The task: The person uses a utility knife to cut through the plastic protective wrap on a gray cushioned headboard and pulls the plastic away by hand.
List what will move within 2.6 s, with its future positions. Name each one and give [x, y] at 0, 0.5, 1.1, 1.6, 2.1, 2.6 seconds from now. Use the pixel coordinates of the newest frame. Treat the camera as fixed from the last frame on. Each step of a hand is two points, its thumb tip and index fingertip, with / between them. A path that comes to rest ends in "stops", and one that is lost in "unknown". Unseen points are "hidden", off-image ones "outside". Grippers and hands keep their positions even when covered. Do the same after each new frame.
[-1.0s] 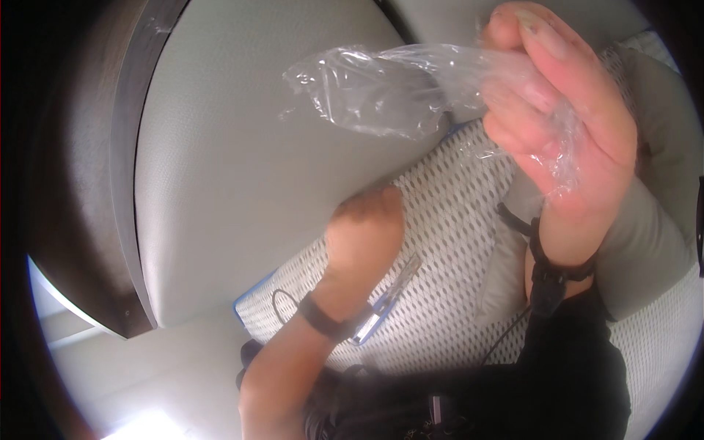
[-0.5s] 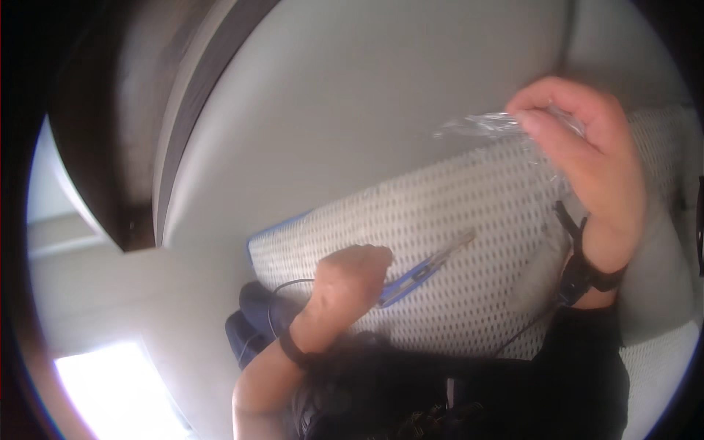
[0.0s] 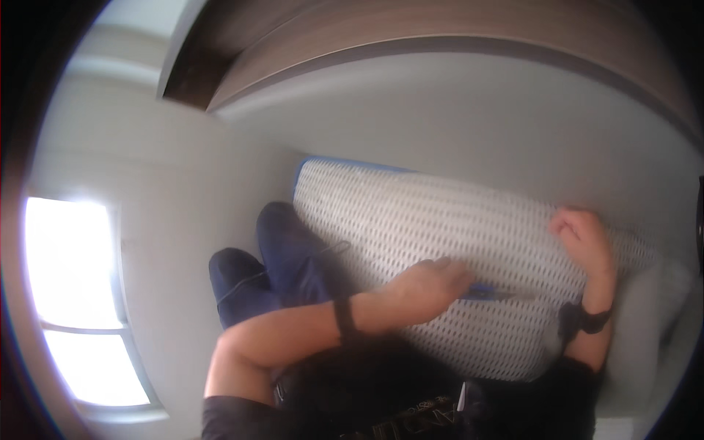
blue utility knife: [480, 291] [234, 254] [221, 277] [230, 286] [231, 286] [243, 271]
left hand: [444, 293]/[460, 275] [234, 284]/[230, 268] [228, 294]/[225, 283] [238, 299]/[235, 288] [234, 299]/[237, 290] [244, 286]/[247, 274]
right hand: [562, 228]/[558, 228] [580, 207]/[586, 208] [333, 195]/[344, 166] [352, 201]/[359, 202] [299, 213]/[302, 219] [288, 216]/[300, 223]

